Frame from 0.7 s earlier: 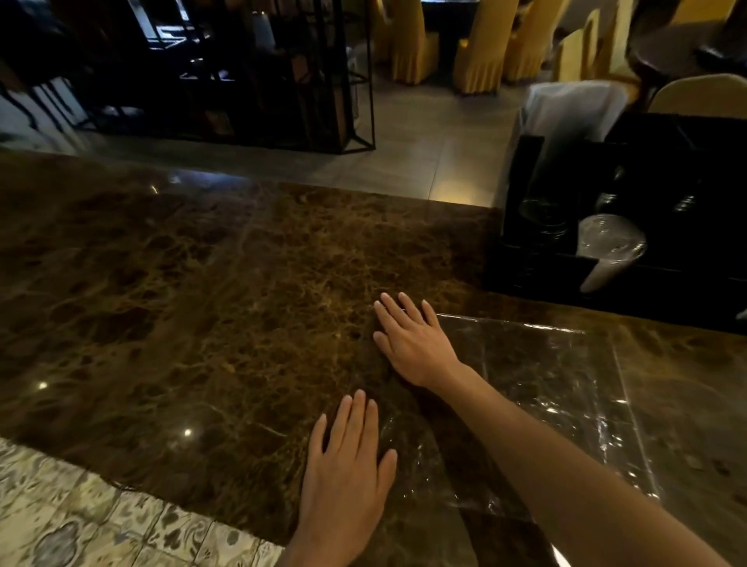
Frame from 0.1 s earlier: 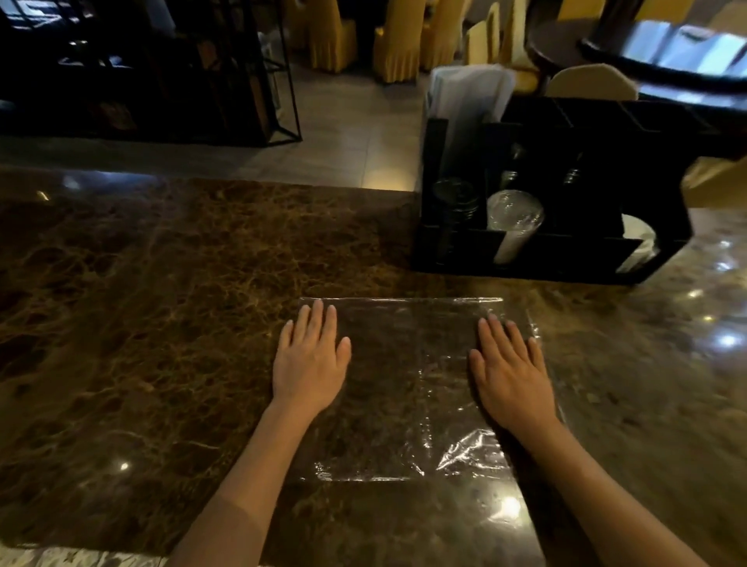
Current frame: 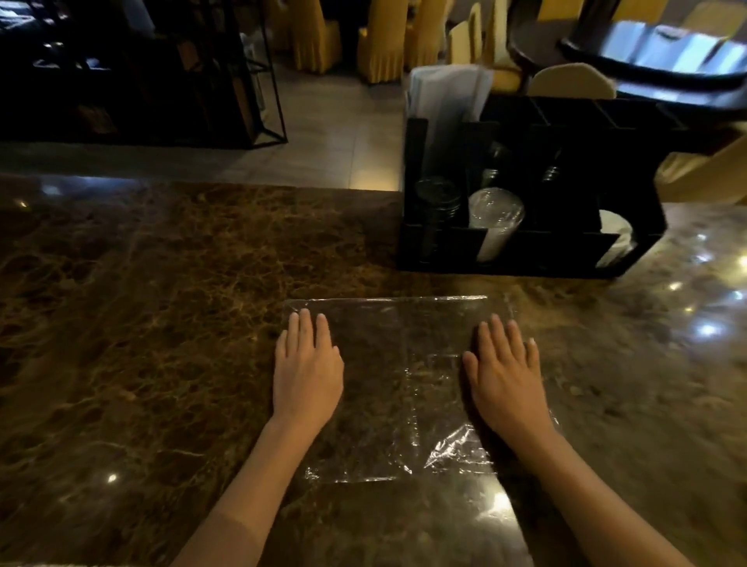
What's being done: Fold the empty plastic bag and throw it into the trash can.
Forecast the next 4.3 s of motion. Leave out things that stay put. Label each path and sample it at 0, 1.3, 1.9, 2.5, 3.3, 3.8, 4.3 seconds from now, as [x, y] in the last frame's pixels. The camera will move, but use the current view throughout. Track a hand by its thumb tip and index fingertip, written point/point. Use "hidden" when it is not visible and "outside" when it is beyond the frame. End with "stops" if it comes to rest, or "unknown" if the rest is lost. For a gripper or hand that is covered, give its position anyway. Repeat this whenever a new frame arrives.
clear plastic bag: [409, 388] [417, 399] [317, 412] [307, 404] [311, 403] [323, 400] [320, 391]
left hand: [339, 348]/[322, 317] [402, 400]/[397, 365] [284, 354]/[297, 363] [279, 374]/[286, 378] [277, 411]/[250, 380] [273, 453]/[227, 402] [282, 312]/[266, 300]
right hand: [469, 352]/[485, 321] [503, 333]/[510, 345] [296, 326]/[309, 351] [351, 386]/[343, 356] [280, 395]/[274, 362] [304, 303]/[302, 289] [383, 295]/[392, 288]

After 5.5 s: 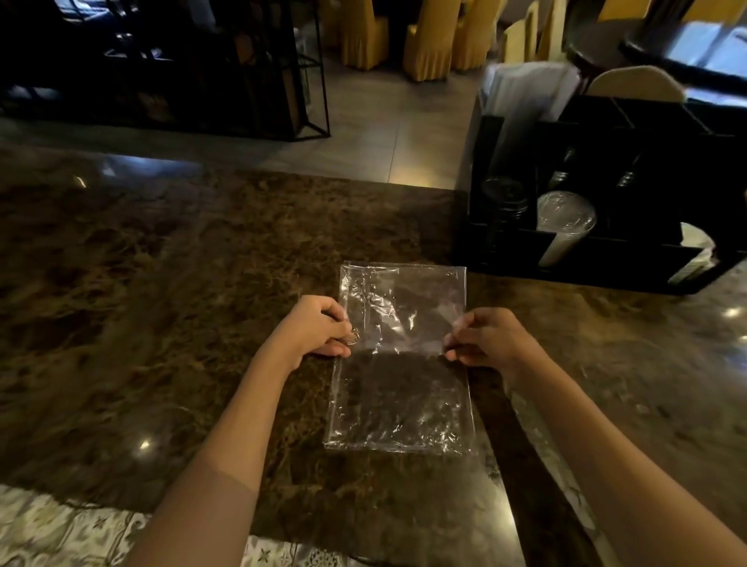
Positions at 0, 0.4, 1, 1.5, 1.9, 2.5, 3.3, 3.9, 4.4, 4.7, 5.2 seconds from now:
clear plastic bag: [402, 357] [401, 371] [403, 398] [401, 390] [405, 398] [403, 398] [495, 452] outside outside outside outside
left hand: [349, 326]/[346, 325] [338, 317]/[343, 331] [346, 358]/[349, 345] [398, 394]/[387, 354] [360, 375]/[363, 355] [352, 351]/[347, 348] [427, 464]/[426, 457] outside outside outside outside
right hand: [453, 332]/[455, 330] [470, 345]/[458, 343] [460, 368]/[455, 359] [408, 398]/[416, 357] [444, 379]/[439, 359] [459, 356]/[467, 350] [575, 458]/[587, 491] outside outside outside outside

